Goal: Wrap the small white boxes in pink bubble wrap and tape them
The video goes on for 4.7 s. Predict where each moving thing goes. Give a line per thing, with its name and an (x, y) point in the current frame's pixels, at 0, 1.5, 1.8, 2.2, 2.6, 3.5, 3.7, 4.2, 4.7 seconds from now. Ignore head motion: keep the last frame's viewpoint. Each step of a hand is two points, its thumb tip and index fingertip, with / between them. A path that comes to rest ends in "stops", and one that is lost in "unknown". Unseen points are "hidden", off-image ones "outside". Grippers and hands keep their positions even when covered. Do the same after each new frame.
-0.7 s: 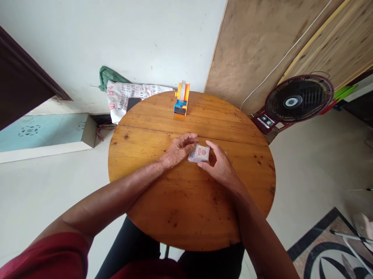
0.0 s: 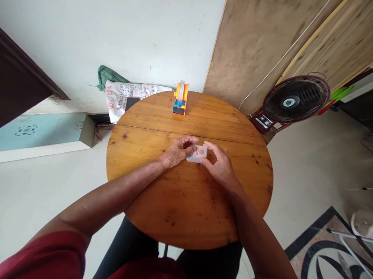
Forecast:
left hand: (201, 150)/(197, 142) (200, 149)/(198, 143) (202, 151)/(201, 146) (199, 152)/(203, 154) (199, 152)/(203, 153) (192, 149)/(199, 147) (192, 150)/(199, 146) (192, 146)/(197, 144) (196, 153)/(202, 155)
right hand: (202, 157)/(202, 143) (202, 161)/(203, 140) (204, 161)/(201, 145) (203, 161)/(201, 145) (203, 163)/(201, 146) (203, 163)/(203, 150) (201, 165)/(200, 153) (202, 163)/(203, 149) (201, 165)/(200, 153)

